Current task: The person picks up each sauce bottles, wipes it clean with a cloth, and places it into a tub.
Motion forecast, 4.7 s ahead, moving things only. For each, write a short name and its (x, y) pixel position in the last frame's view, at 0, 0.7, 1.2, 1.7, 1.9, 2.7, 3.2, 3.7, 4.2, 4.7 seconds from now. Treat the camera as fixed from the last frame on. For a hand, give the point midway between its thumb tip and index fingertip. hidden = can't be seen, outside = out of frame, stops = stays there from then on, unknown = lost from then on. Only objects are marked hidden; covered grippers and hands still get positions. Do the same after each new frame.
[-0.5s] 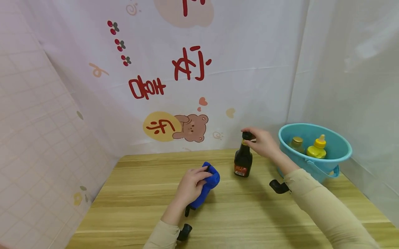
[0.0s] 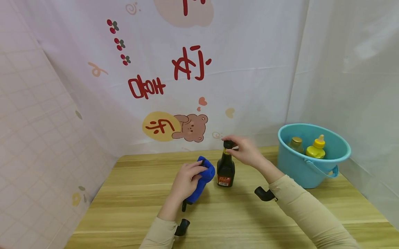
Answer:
blue cloth: (201, 181) (201, 179) (200, 170) (202, 163) (202, 161) (208, 171) (206, 178) (203, 181) (202, 186) (202, 189)
left hand: (205, 173) (204, 170) (203, 161) (205, 154) (206, 152) (212, 162) (210, 170) (207, 174) (207, 181) (208, 184)

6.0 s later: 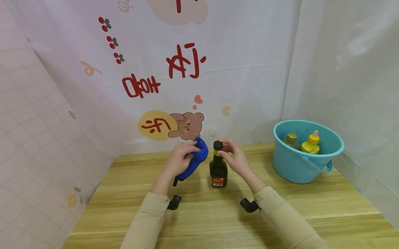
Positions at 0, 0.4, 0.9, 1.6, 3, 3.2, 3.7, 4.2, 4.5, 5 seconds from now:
blue cloth: (195, 160) (203, 159) (206, 166) (203, 173) (199, 183) (199, 186) (199, 187) (197, 188) (193, 186) (190, 185)
left hand: (198, 153) (205, 152) (208, 158) (207, 166) (203, 179) (204, 181) (205, 183) (202, 183) (197, 180) (194, 177)

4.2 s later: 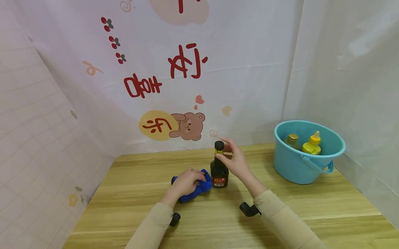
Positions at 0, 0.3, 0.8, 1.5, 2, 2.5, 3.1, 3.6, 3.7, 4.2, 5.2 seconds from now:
blue cloth: (198, 188) (194, 186) (192, 185) (191, 176) (199, 166) (202, 163) (202, 173) (199, 177) (198, 178) (197, 183) (198, 187)
left hand: (203, 183) (198, 180) (196, 178) (196, 169) (203, 158) (206, 156) (206, 166) (204, 171) (203, 172) (202, 178) (204, 182)

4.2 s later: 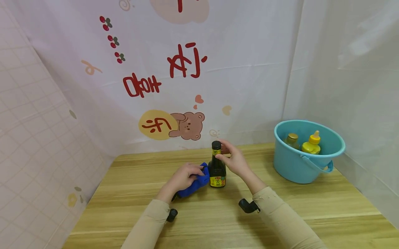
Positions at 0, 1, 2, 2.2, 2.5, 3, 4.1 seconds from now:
blue cloth: (196, 183) (197, 187) (200, 163) (203, 163) (204, 167) (204, 171) (199, 181)
left hand: (201, 177) (203, 182) (203, 154) (205, 155) (207, 158) (207, 164) (203, 174)

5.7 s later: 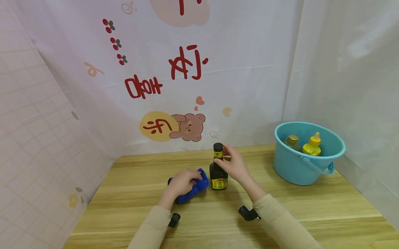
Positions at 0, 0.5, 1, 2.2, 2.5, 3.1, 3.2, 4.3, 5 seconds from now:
blue cloth: (195, 187) (189, 182) (190, 181) (202, 166) (203, 170) (201, 178) (200, 179) (198, 191) (195, 184)
left hand: (200, 182) (193, 175) (194, 173) (205, 159) (206, 163) (205, 172) (204, 173) (204, 185) (202, 178)

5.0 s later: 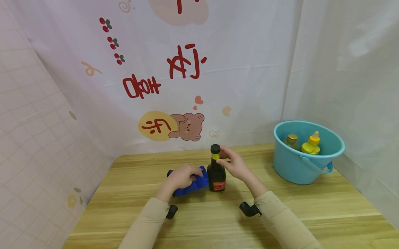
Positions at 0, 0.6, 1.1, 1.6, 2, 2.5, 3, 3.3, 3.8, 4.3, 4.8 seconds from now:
blue cloth: (194, 185) (198, 166) (201, 170) (201, 176) (199, 179) (197, 183) (197, 189) (197, 191) (197, 192) (192, 190) (188, 187)
left hand: (200, 178) (203, 158) (205, 162) (205, 169) (203, 172) (202, 176) (202, 185) (202, 186) (203, 187) (196, 184) (194, 179)

